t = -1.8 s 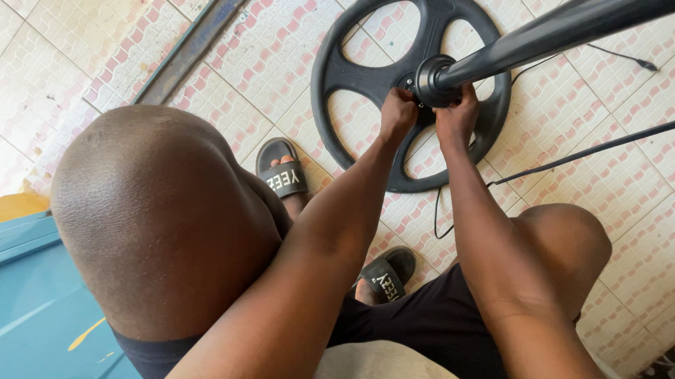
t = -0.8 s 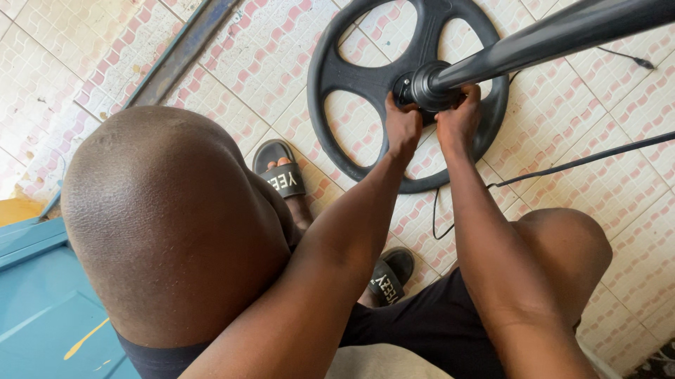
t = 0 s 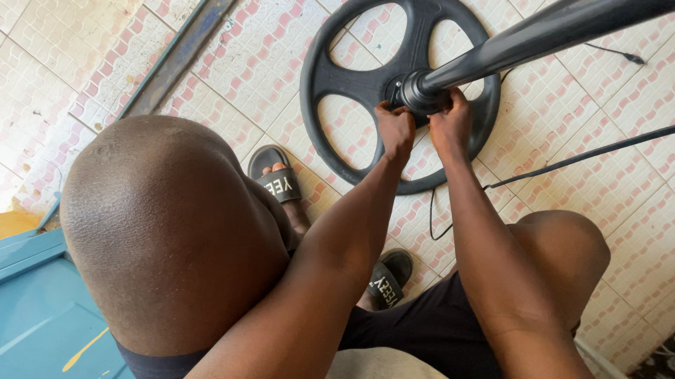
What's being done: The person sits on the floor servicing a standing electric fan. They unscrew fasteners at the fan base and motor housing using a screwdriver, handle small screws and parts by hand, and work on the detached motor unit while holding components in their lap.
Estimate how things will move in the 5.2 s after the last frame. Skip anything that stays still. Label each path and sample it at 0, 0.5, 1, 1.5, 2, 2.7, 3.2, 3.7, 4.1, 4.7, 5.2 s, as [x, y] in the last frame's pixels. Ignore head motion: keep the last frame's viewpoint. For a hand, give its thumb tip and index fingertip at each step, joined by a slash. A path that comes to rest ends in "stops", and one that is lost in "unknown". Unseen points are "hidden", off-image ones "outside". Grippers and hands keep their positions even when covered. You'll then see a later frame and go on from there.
left hand: [404, 106]/[384, 95] [402, 106]/[379, 92] [404, 106]/[385, 88] [399, 110]/[378, 87] [406, 109]/[385, 91] [407, 112]/[389, 92] [406, 111]/[391, 93] [407, 109]/[388, 96] [406, 108]/[392, 97] [404, 117]/[393, 98] [401, 116]/[398, 112]
right hand: [429, 103]/[434, 90] [430, 103]/[442, 88] [429, 108]/[431, 90] [430, 96]/[437, 84] [430, 95]/[433, 80] [422, 95]/[431, 81] [427, 91]/[437, 76] [437, 82]/[426, 84] [435, 72]/[426, 72] [431, 80]/[424, 93] [429, 81]/[421, 89]

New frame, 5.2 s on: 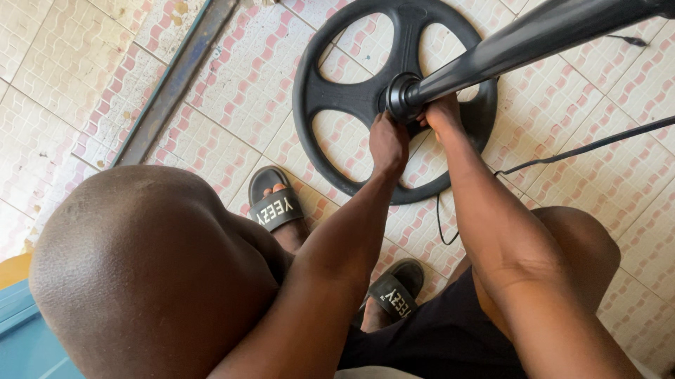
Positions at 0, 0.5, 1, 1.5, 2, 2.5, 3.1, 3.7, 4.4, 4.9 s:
black standing fan: [426, 91] [421, 80] [419, 61] [419, 60] [414, 70] [419, 73] [414, 85] [416, 93] [417, 99] [375, 90]
round black pole collar: [407, 97] [404, 87] [403, 73] [404, 73] [399, 82] [403, 84] [432, 64] [503, 46] [514, 53] [541, 43]
small screwdriver: hidden hidden [435, 74] [441, 69] [433, 83] [416, 108] [410, 107] [416, 110] [414, 115] [382, 116]
left hand: [398, 122]/[396, 118] [403, 118]/[401, 124] [398, 112]/[394, 116] [404, 109]/[401, 112] [406, 107]/[406, 107] [403, 118]/[399, 119] [411, 97]/[406, 91] [446, 88]/[452, 76] [510, 78]/[520, 45] [548, 76]/[556, 44]
right hand: [423, 84]/[415, 93] [426, 75]/[417, 83] [425, 69]/[416, 76] [431, 67]/[422, 74] [421, 86]/[422, 76] [405, 99]/[406, 91] [401, 99]/[405, 91] [399, 105]/[407, 103] [402, 112]/[411, 106] [362, 115]/[371, 114]

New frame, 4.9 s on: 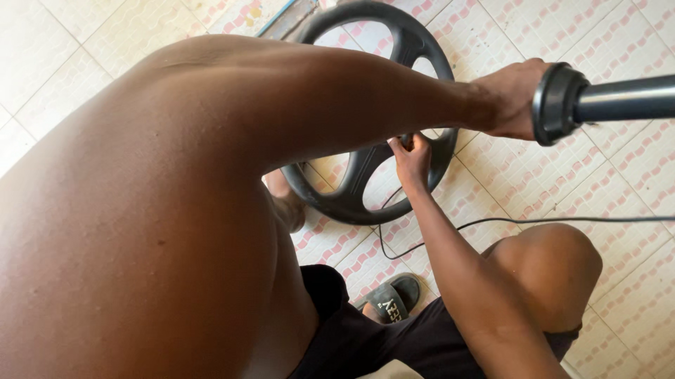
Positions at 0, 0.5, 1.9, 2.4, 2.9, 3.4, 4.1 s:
black standing fan: [406, 116] [401, 119] [395, 118] [386, 120] [385, 117] [386, 118] [380, 112]
round black pole collar: [559, 103] [575, 137] [593, 133] [575, 111] [579, 117] [610, 120] [609, 124]
left hand: [561, 131]/[571, 106] [563, 165]/[588, 133] [583, 160]/[600, 128] [569, 136]/[586, 108] [575, 146]/[595, 115] [594, 147]/[601, 120] [594, 153]/[610, 119]
right hand: [388, 135]/[396, 136] [389, 135]/[415, 117] [392, 145]/[405, 140] [384, 141]/[391, 139] [388, 138]/[402, 128] [391, 144]/[411, 135] [390, 141]/[418, 132]

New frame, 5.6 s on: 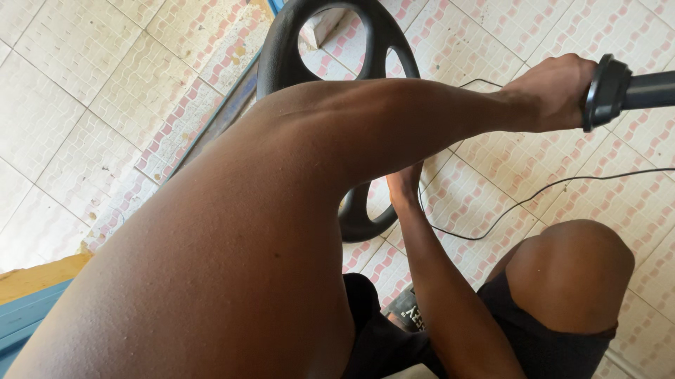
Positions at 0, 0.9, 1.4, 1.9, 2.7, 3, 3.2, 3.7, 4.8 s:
black standing fan: [374, 116] [391, 121] [392, 130] [397, 126] [392, 121] [394, 116] [394, 121] [384, 129] [414, 126]
round black pole collar: [605, 93] [520, 79] [531, 101] [563, 110] [561, 107] [561, 100] [550, 106] [523, 109] [484, 98]
small screwdriver: hidden [392, 138] [404, 151] [409, 155] [405, 152] [412, 149] [432, 145] hidden [540, 112]
left hand: [593, 114]/[589, 98] [530, 106]/[528, 82] [540, 128]/[545, 101] [566, 135]/[576, 108] [561, 134]/[572, 107] [566, 128]/[577, 101] [550, 133]/[559, 107] [527, 137]/[534, 113] [496, 127]/[502, 106]
right hand: [390, 141]/[402, 131] [381, 137]/[389, 130] [386, 142]/[397, 141] [388, 141]/[405, 132] [387, 144]/[400, 137] [395, 137]/[401, 138] [418, 129]/[434, 127] [433, 92]/[432, 89] [554, 82]/[558, 84]

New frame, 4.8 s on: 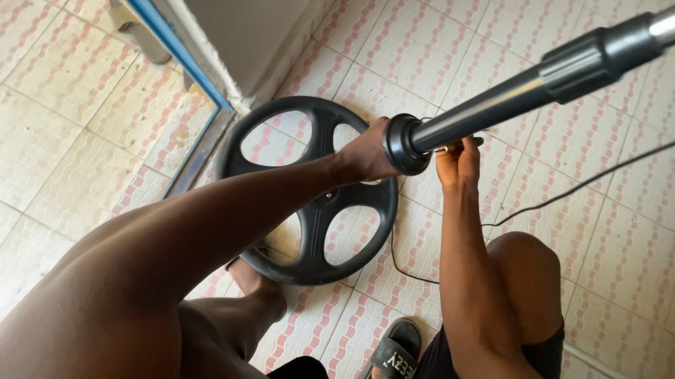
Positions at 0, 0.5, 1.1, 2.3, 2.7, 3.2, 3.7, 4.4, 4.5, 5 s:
black standing fan: [353, 177] [346, 179] [335, 183] [335, 185] [336, 187] [335, 189] [337, 181] [328, 174] stops
round black pole collar: [406, 144] [396, 137] [379, 131] [400, 118] [405, 120] [401, 124] [400, 122] [382, 115] [378, 119] [358, 113]
small screwdriver: [460, 145] [460, 149] [455, 148] [363, 230] [353, 227] [352, 228] [351, 224] [341, 224] stops
left hand: [421, 166]/[422, 148] [413, 157]/[408, 144] [402, 148]/[395, 134] [417, 134]/[410, 123] [418, 136]/[411, 131] [416, 142]/[411, 132] [414, 143]/[413, 120] [399, 137]/[400, 113] [397, 142]/[398, 115] [373, 133]/[373, 119]
right hand: [463, 120]/[467, 121] [463, 125]/[473, 118] [456, 126]/[463, 117] [351, 210]/[351, 208] [350, 205]/[348, 201] [350, 205]/[348, 204] [348, 202]/[345, 199] [340, 201]/[339, 202] [341, 201]/[340, 202] [339, 203]/[334, 201]

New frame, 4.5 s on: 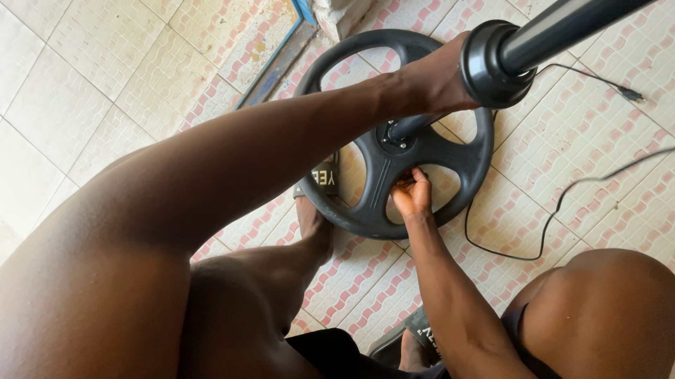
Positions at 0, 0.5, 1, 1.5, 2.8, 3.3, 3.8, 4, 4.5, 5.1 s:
black standing fan: [409, 126] [410, 121] [406, 116] [415, 96] stops
round black pole collar: [497, 64] [472, 51] [432, 49] hidden hidden hidden hidden hidden [415, 129] [419, 129]
small screwdriver: [405, 180] [404, 181] [399, 180] [391, 180] [396, 175] [394, 173] [419, 175] [421, 168] [449, 160] [436, 161]
left hand: [512, 100]/[527, 63] [484, 83]/[489, 63] [431, 102]/[430, 84] [395, 166]/[397, 160] [399, 149]/[400, 136] [398, 154]/[396, 150] [408, 169]/[417, 165] [385, 142]/[393, 142] [391, 124]/[403, 122] [404, 144]/[409, 142]
right hand: [411, 155]/[410, 156] [408, 156]/[404, 153] [404, 155]/[402, 152] [402, 156]/[398, 149] [403, 151]/[403, 149] [402, 150]/[401, 149] [417, 154]/[413, 155] [421, 154]/[422, 153] [445, 149]/[445, 150] [424, 149]/[426, 151]

